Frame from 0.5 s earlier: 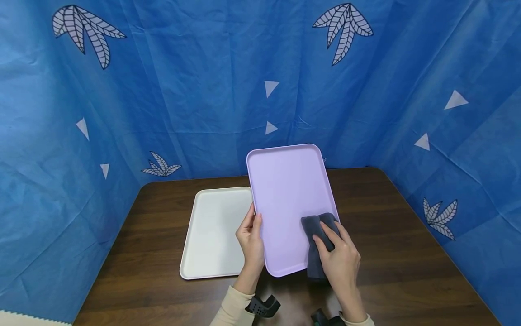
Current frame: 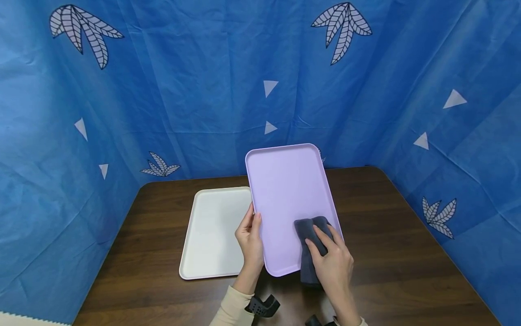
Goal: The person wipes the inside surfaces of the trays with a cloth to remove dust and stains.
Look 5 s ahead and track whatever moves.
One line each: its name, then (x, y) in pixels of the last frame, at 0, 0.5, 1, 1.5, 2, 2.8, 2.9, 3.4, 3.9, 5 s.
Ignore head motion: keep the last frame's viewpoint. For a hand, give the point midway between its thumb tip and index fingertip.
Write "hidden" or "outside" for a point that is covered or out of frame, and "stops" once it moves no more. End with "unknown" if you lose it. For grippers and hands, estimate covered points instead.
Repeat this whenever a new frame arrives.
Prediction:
dark gray cloth: (312, 243) (296, 249) (284, 254) (282, 262) (283, 266) (308, 260) (313, 258) (328, 251) (344, 237) (348, 234)
right hand: (311, 236) (294, 244) (279, 251) (276, 259) (276, 265) (304, 255) (310, 253) (329, 245) (347, 230) (352, 225)

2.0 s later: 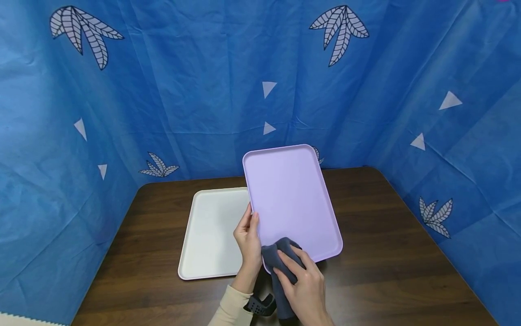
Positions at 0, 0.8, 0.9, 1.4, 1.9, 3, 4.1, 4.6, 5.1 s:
lavender plastic tray: (291, 207) (291, 207) (291, 207) (291, 208) (289, 210) (295, 217) (293, 220) stops
dark gray cloth: (282, 265) (306, 260) (312, 258) (327, 250) (342, 236) (346, 233) (341, 237) (336, 237) (328, 236)
left hand: (252, 209) (251, 208) (251, 208) (252, 208) (251, 208) (262, 210) (264, 212) (203, 210) (169, 222)
right hand: (275, 264) (303, 255) (308, 252) (327, 244) (345, 229) (350, 224) (343, 228) (338, 229) (331, 228)

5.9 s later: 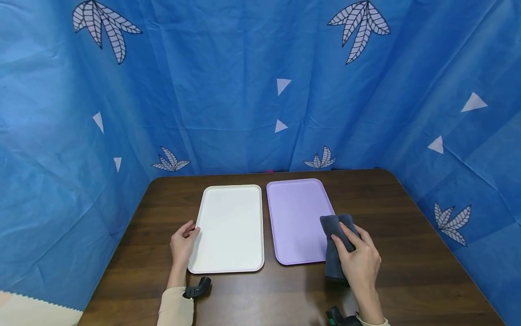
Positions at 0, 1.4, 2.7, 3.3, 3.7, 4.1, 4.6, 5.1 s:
white plastic tray: (230, 227) (231, 227) (235, 218) (256, 201) (261, 200) (263, 200) (267, 201) (268, 201)
dark gray cloth: (337, 240) (333, 241) (333, 238) (330, 206) (311, 178) (292, 162) (287, 160) (279, 161)
left hand: (193, 226) (194, 227) (197, 213) (212, 195) (218, 196) (220, 196) (224, 197) (226, 198)
right hand: (339, 232) (335, 233) (336, 230) (331, 194) (312, 165) (291, 147) (288, 143) (280, 145)

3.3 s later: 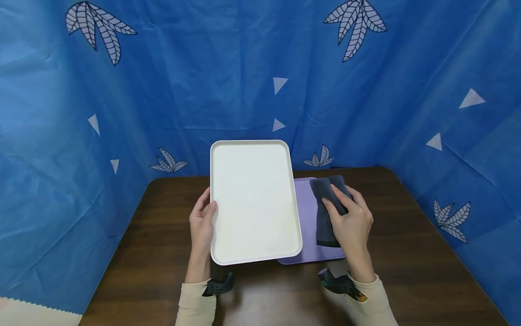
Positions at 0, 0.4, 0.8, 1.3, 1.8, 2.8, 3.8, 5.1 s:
white plastic tray: (254, 201) (260, 200) (262, 200) (266, 201) stops
dark gray cloth: (329, 205) (310, 177) (290, 161) (285, 159) (277, 161) (242, 168) (264, 165) (266, 170)
left hand: (209, 196) (215, 197) (218, 197) (221, 198) stops
right hand: (330, 193) (310, 163) (289, 147) (285, 142) (277, 144) (236, 157) (260, 153) (263, 157)

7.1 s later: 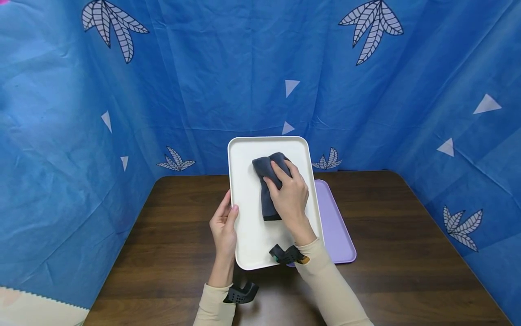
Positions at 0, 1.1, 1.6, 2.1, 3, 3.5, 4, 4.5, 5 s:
dark gray cloth: (271, 180) (287, 182) (270, 184) (258, 188) (251, 194) (260, 194) (279, 192) (290, 191) (283, 193)
right hand: (267, 169) (285, 168) (268, 172) (252, 177) (244, 186) (254, 185) (276, 180) (290, 178) (282, 181)

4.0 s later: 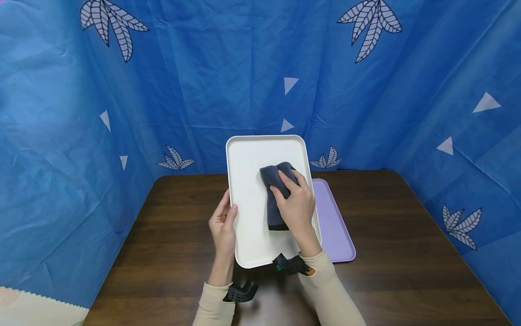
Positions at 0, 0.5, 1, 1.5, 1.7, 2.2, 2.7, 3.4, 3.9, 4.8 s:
dark gray cloth: (278, 190) (289, 189) (282, 191) (265, 194) (260, 195) (252, 198) (250, 201) (261, 200) (276, 197) (290, 196)
right hand: (275, 178) (289, 176) (281, 179) (262, 184) (256, 186) (245, 190) (244, 193) (255, 192) (273, 186) (290, 184)

